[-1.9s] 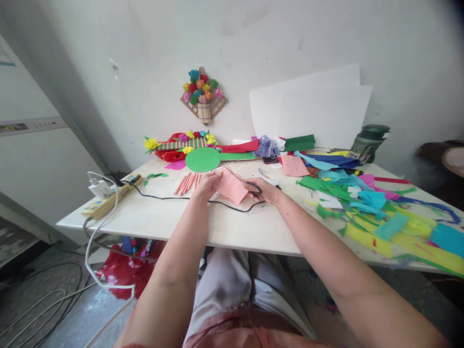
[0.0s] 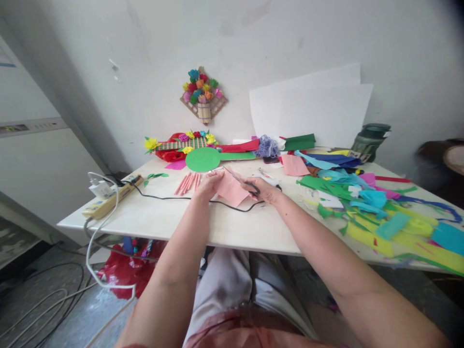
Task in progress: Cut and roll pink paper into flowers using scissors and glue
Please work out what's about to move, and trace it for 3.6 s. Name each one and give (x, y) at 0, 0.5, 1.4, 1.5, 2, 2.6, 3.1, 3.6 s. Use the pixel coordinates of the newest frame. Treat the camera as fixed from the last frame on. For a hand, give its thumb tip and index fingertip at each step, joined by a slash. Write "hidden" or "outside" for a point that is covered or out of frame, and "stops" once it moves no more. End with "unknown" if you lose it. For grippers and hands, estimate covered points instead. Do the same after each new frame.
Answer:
black-handled scissors: (245, 184) (245, 184) (243, 184) (243, 184) (243, 184) (242, 183) (252, 175) (257, 172)
pink paper sheet: (232, 189) (232, 189) (232, 189) (232, 189) (232, 189) (232, 189) (215, 172) (208, 175)
left hand: (224, 173)/(224, 174) (225, 174)/(225, 175) (225, 174)/(224, 175) (225, 174)/(224, 175) (227, 175)/(227, 177) (226, 175)/(225, 176) (200, 165)/(200, 168) (203, 167)/(197, 166)
right hand: (240, 188)/(243, 189) (240, 187)/(244, 190) (239, 187)/(243, 189) (239, 188)/(243, 189) (239, 185)/(243, 189) (238, 187)/(242, 187) (249, 175)/(248, 178) (252, 171)/(253, 176)

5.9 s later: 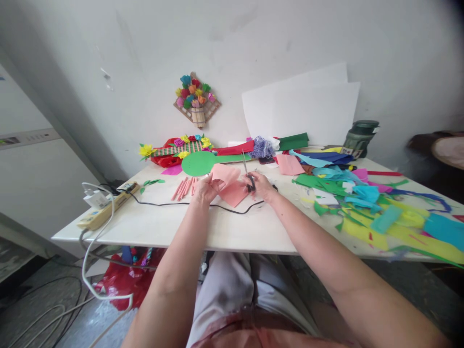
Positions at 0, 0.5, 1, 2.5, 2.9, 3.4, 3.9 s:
black-handled scissors: (249, 178) (248, 177) (243, 177) (255, 171) (250, 176) (257, 186) (252, 186)
pink paper sheet: (225, 176) (216, 170) (228, 172) (224, 173) stops
left hand: (213, 173)/(215, 173) (207, 168)/(210, 169) (221, 172)/(219, 171) stops
right hand: (241, 179)/(243, 178) (240, 177)/(243, 176) (236, 184)/(241, 175) (250, 174)/(254, 168) (244, 179)/(245, 177) (254, 186)/(253, 192) (247, 184)/(248, 191)

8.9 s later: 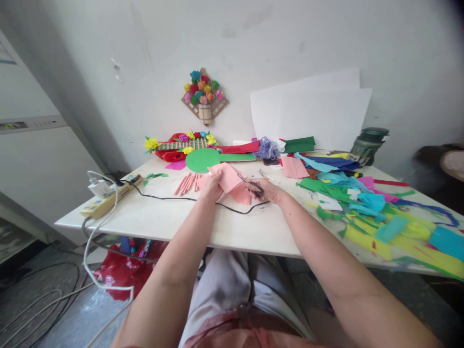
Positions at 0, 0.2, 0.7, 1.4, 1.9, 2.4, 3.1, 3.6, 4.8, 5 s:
right hand: (245, 185)/(250, 191) (244, 186)/(250, 191) (243, 186)/(248, 191) (243, 188)/(247, 191) (243, 188)/(247, 187) (242, 182)/(243, 180) (242, 186)/(242, 177) (243, 183)/(242, 176) (243, 183)/(240, 179) (242, 184)/(240, 180)

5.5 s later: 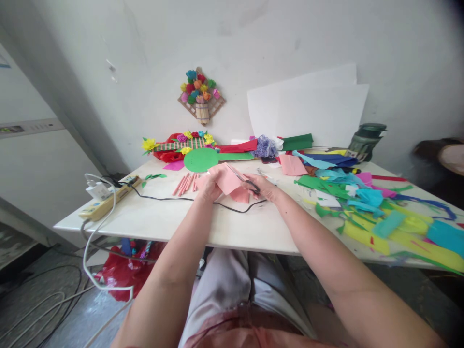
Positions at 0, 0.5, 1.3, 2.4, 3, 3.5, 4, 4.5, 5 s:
right hand: (240, 184)/(239, 180) (240, 184)/(238, 176) (241, 185)/(237, 183) (239, 185)/(245, 187) (240, 188)/(244, 188) (241, 182)/(247, 189) (241, 183)/(247, 187) (240, 184)/(244, 186) (241, 182)/(249, 188)

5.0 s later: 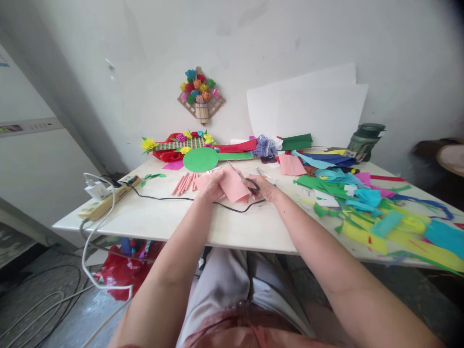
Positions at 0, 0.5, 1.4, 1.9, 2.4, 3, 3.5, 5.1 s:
black-handled scissors: (248, 182) (248, 182) (246, 180) (246, 180) (250, 178) (256, 174) (254, 175) (251, 177)
pink paper sheet: (233, 185) (234, 185) (236, 187) (236, 187) (229, 180) (207, 178) (202, 182) (202, 182)
left hand: (226, 172)/(229, 170) (226, 172)/(229, 170) (228, 173)/(232, 173) (229, 174)/(233, 172) (218, 168)/(221, 166) (199, 166)/(200, 170) (233, 174)/(230, 171) (221, 182)/(221, 178)
right hand: (241, 181)/(248, 188) (240, 182)/(248, 187) (240, 183)/(248, 188) (239, 184)/(248, 187) (243, 177)/(246, 182) (249, 172)/(253, 178) (247, 173)/(248, 178) (244, 173)/(247, 178)

